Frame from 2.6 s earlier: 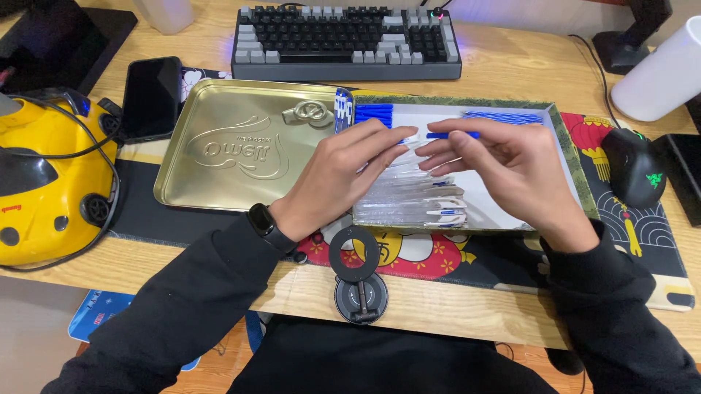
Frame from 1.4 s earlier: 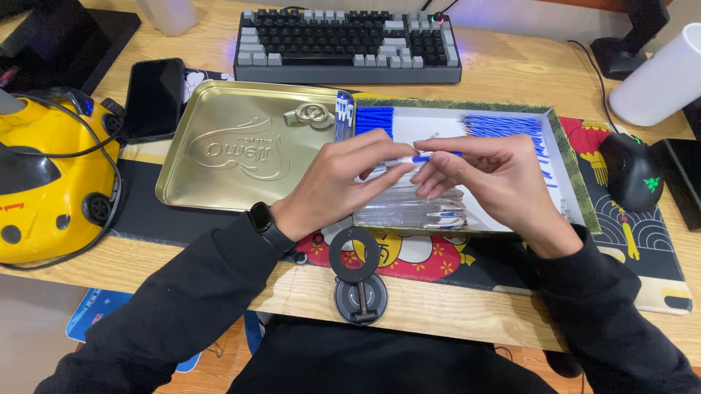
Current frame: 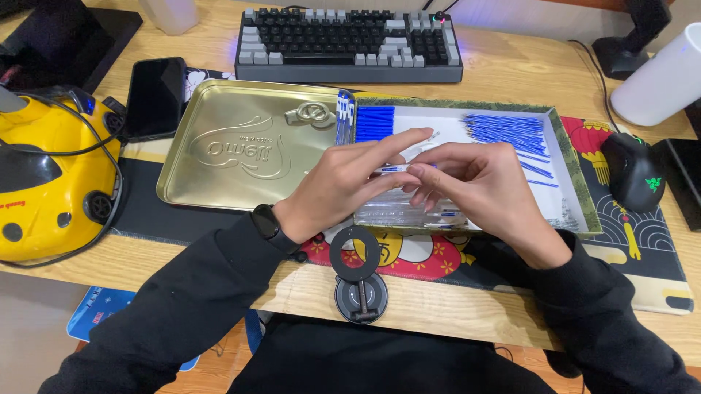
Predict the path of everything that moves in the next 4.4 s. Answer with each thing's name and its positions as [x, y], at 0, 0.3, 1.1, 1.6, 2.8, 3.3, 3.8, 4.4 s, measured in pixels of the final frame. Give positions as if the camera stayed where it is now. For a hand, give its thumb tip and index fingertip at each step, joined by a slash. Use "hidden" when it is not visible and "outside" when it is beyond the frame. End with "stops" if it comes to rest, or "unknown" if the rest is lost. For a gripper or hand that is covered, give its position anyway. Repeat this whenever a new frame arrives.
clear pen barrel with white clip: [390, 170] [405, 152] [413, 157] [414, 153] [412, 165] [410, 158] [414, 168] [383, 127]
blue pen plunger: [421, 166] [453, 144] [432, 155] [450, 147] [462, 164] [464, 158] [437, 169] hidden
left hand: [414, 184]/[424, 137] [404, 163]/[406, 144] [409, 167]/[416, 152] [407, 166]/[421, 141] [405, 175]/[423, 155] [404, 169]/[420, 150] [405, 178]/[425, 158] [384, 139]/[380, 150]
right hand: [416, 170]/[407, 172] [441, 148]/[434, 150] [443, 151]/[433, 149] [457, 149]/[450, 142] [441, 172]/[437, 159] [483, 157]/[444, 153] [444, 171]/[427, 166] [457, 144]/[444, 149]

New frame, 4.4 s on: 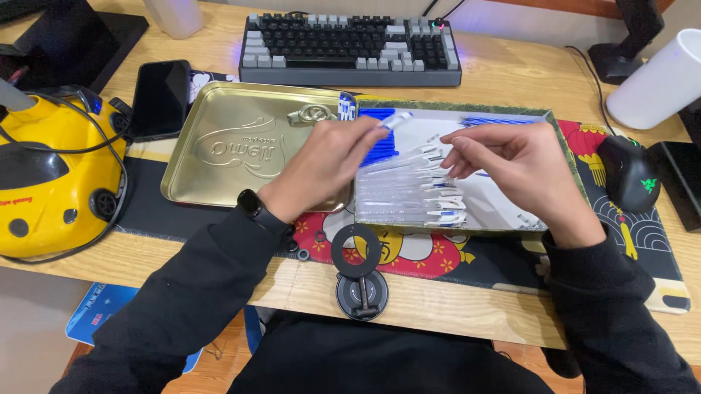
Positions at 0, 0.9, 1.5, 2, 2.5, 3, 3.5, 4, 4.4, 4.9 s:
clear pen barrel with white clip: [383, 126] [341, 136] [338, 128] [338, 128] [337, 129] [335, 133] [333, 127] [336, 119] [339, 101] [344, 101]
left hand: [384, 138]/[380, 149] [346, 135]/[327, 156] [335, 127]/[320, 143] [337, 131]/[330, 141] [350, 127]/[333, 123] [344, 131]/[329, 111] [345, 135]/[332, 136] [346, 137]/[335, 122] [344, 132]/[336, 108] [345, 134]/[336, 106]
right hand: [455, 143]/[443, 147] [466, 157]/[467, 175] [469, 160]/[470, 175] [475, 160]/[474, 159] [474, 166]/[469, 159] [474, 163]/[469, 158] [460, 160]/[458, 157] [453, 161]/[451, 160] [449, 158]/[446, 152] [444, 160]/[438, 152]

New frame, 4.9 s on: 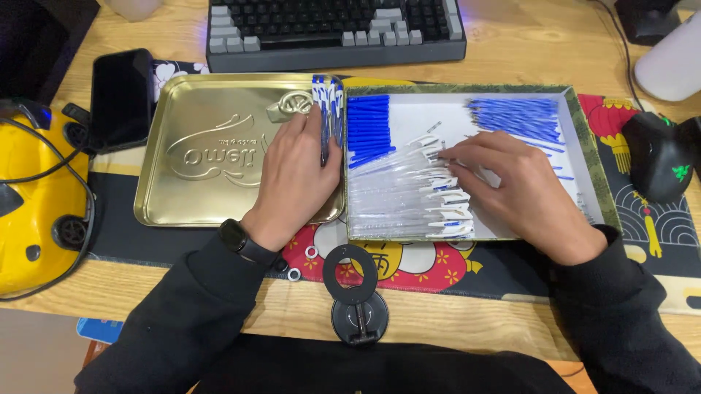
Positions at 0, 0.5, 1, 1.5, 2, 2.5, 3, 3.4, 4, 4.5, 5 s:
clear pen barrel with white clip: [322, 118] [317, 118] [287, 137] stops
clear pen barrel with white clip: hidden hidden hidden hidden hidden [401, 176] [409, 176] [405, 153] [399, 151] stops
left hand: [331, 140]/[319, 106] [322, 132]/[317, 107] [327, 132]/[341, 100] [356, 150]/[373, 136] [390, 187]/[391, 176] [390, 199]/[393, 191] [392, 197]/[394, 196] [384, 168]/[389, 163] [381, 162]/[386, 157] [380, 155]/[378, 158] [385, 158]/[382, 161]
right hand: [447, 172]/[441, 160] [449, 170]/[443, 164] [455, 171]/[443, 161] [442, 177]/[430, 175] [437, 191]/[423, 184] [441, 193]/[428, 180] [457, 170]/[439, 171] [466, 158]/[451, 141] [468, 173]/[452, 158] [513, 178]/[513, 171] [470, 177]/[460, 154]

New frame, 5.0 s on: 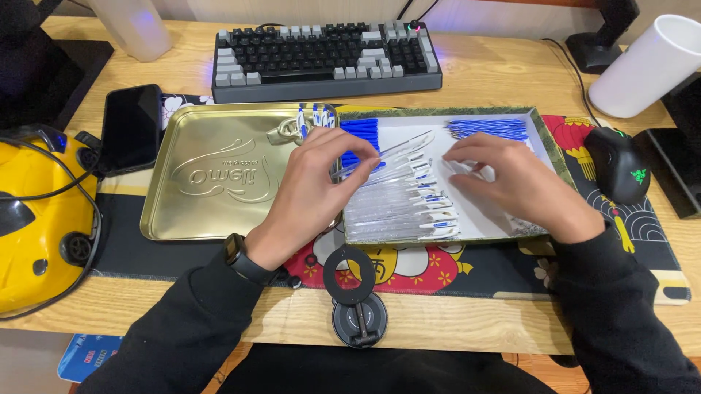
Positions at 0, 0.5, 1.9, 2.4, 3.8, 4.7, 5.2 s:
clear pen barrel with white clip: [389, 151] [389, 153] [380, 152] [383, 161] [392, 169] [391, 160] [390, 144]
left hand: [378, 160]/[375, 163] [377, 161]/[375, 165] [368, 162]/[370, 160] [371, 166]/[373, 165] [376, 175]/[386, 167] [377, 163]/[378, 161] [373, 151]/[376, 146]
right hand: [454, 181]/[444, 162] [440, 183]/[425, 165] [478, 194]/[471, 189] [476, 194]/[471, 195] [450, 151]/[442, 141] [452, 148]/[448, 148] [445, 137]/[440, 134]

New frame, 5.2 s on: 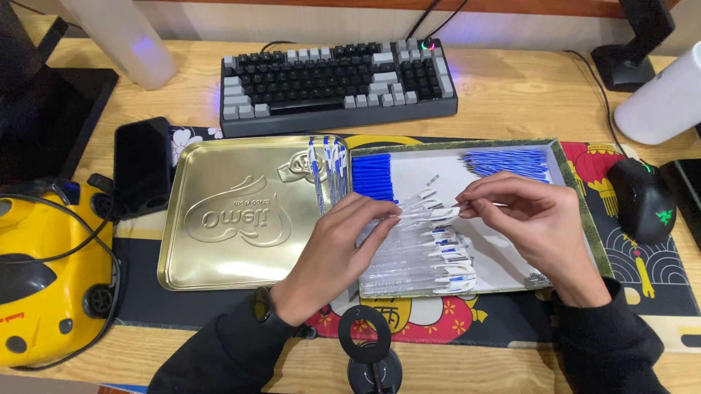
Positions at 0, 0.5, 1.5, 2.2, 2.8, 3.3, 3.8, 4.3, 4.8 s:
clear pen barrel with white clip: [414, 216] [416, 216] [377, 224] [361, 204] [389, 229] [393, 232] [398, 235] [400, 243] [403, 252]
thin blue ink refill: hidden hidden hidden hidden [517, 211] [522, 215] [520, 212] [482, 236] [461, 244]
left hand: [395, 223]/[398, 214] [392, 223]/[395, 213] [385, 227]/[387, 210] [348, 231]/[355, 205] [379, 247]/[387, 226] [385, 249]/[393, 227] [388, 251]/[396, 230] [363, 236]/[401, 202] [404, 258]/[425, 240]
right hand: [472, 204]/[466, 200] [464, 209]/[459, 205] [555, 156]/[538, 167] [628, 160]/[589, 190] [509, 232]/[509, 228] [523, 222]/[519, 210] [532, 221]/[529, 215] [483, 237]/[470, 229] [465, 246]/[453, 238]

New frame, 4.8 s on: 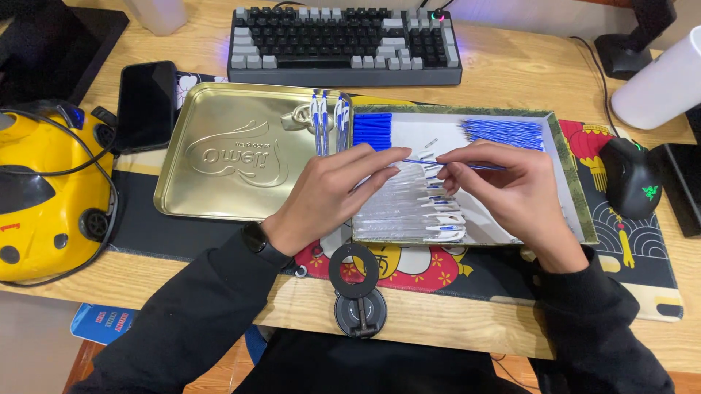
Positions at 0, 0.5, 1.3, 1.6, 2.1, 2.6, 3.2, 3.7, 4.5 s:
clear pen barrel with white clip: [392, 164] [392, 167] [397, 156] [392, 152] [386, 153] [388, 147] [370, 128] [375, 132] [382, 136]
thin blue ink refill: [447, 163] [444, 168] [432, 154] hidden hidden hidden hidden hidden hidden
blue pen plunger: hidden hidden hidden hidden hidden [386, 116] [406, 113] [405, 121] [403, 133]
left hand: [393, 172]/[412, 151] [390, 172]/[407, 165] [399, 160]/[411, 150] [398, 158]/[408, 147] [394, 154]/[400, 141] [395, 154]/[403, 139] [382, 133]/[381, 119] [383, 139]/[386, 124] [386, 141]/[394, 121]
right hand: [451, 168]/[440, 160] [452, 168]/[440, 166] [425, 158]/[415, 158] [407, 117]/[392, 108] [387, 110]/[378, 99] [387, 121]/[378, 113] [412, 116]/[403, 109] [417, 124]/[405, 123] [414, 134]/[407, 134]

